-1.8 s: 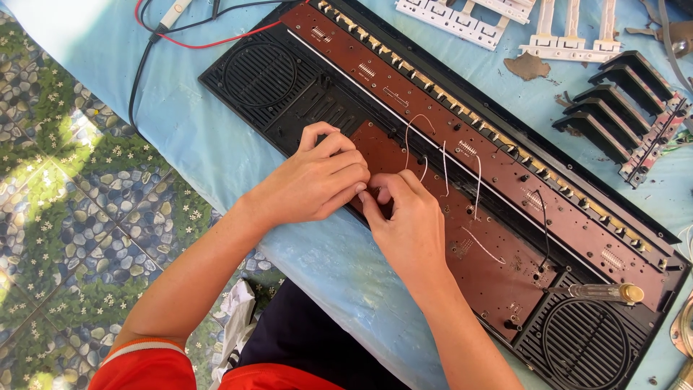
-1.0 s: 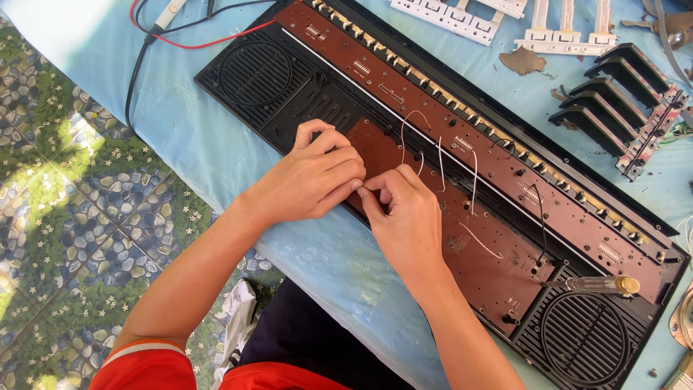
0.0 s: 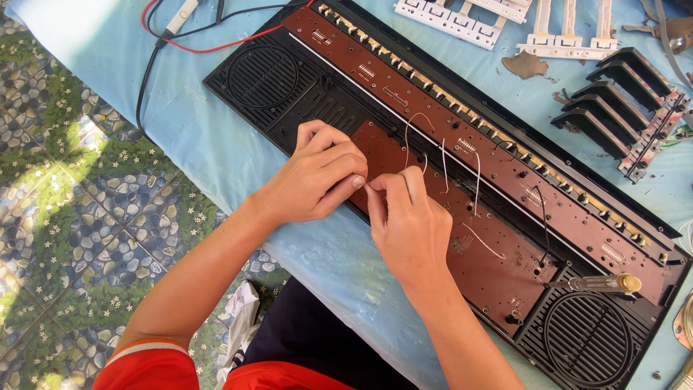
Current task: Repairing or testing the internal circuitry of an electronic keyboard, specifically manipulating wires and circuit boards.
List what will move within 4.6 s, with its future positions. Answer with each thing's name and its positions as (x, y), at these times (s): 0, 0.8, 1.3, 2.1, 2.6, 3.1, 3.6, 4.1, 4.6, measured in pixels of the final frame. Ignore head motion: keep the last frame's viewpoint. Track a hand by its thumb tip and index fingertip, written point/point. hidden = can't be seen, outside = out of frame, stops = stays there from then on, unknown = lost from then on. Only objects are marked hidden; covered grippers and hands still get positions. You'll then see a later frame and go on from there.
right hand: (374, 183)/(378, 188) (382, 180)/(386, 206) (382, 177)/(379, 193) (363, 189)/(376, 179) (380, 178)/(374, 184) (374, 187)/(375, 190) (376, 190)/(375, 192) (425, 181)/(416, 203) (437, 173)/(416, 197)

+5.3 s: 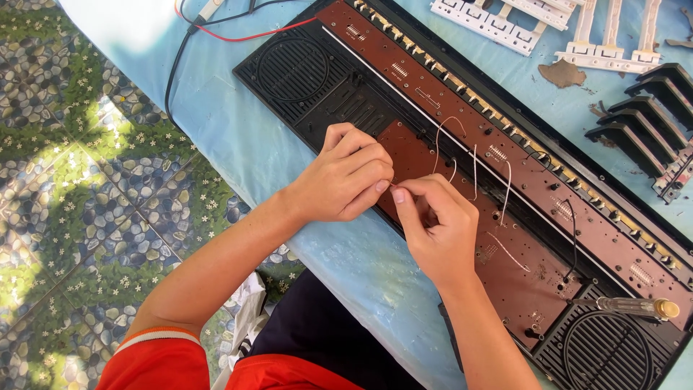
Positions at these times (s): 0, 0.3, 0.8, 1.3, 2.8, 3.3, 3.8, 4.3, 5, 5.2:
left hand: (389, 179)/(386, 185) (388, 175)/(385, 180) (377, 165)/(379, 171) (379, 167)/(378, 175) (392, 178)/(392, 179) (394, 183)/(392, 189) (391, 185)/(384, 197) (390, 186)/(381, 198) (392, 186)/(388, 194) (393, 189)/(390, 195)
right hand: (399, 187)/(393, 192) (429, 176)/(457, 157) (467, 125)/(553, 66) (476, 123)/(518, 80) (408, 185)/(405, 183) (403, 187)/(400, 191) (404, 195)/(408, 205) (404, 195)/(409, 203) (401, 198)/(403, 198) (405, 195)/(403, 200)

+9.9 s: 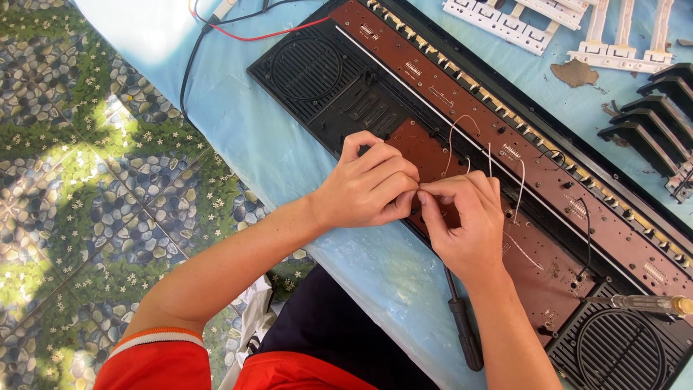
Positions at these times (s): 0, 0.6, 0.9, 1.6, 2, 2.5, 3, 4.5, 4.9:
left hand: (414, 184)/(409, 190) (410, 183)/(407, 189) (407, 185)/(402, 190) (403, 188)/(398, 194) (410, 183)/(402, 189) (412, 183)/(405, 190) (417, 196)/(403, 204) (411, 199)/(400, 205) (411, 197)/(398, 204)
right hand: (425, 188)/(423, 191) (422, 190)/(423, 195) (422, 190)/(422, 195) (424, 195)/(426, 204) (429, 195)/(428, 195) (433, 191)/(430, 187) (433, 199)/(430, 199) stops

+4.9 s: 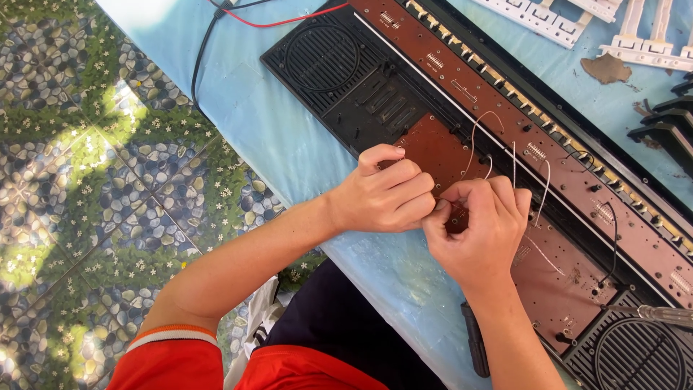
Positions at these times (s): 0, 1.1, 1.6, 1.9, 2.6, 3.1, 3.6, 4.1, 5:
short thin red wire: (437, 198) (439, 198) (437, 190) (438, 192) (440, 202) (436, 199) (436, 198) (446, 214) (447, 211)

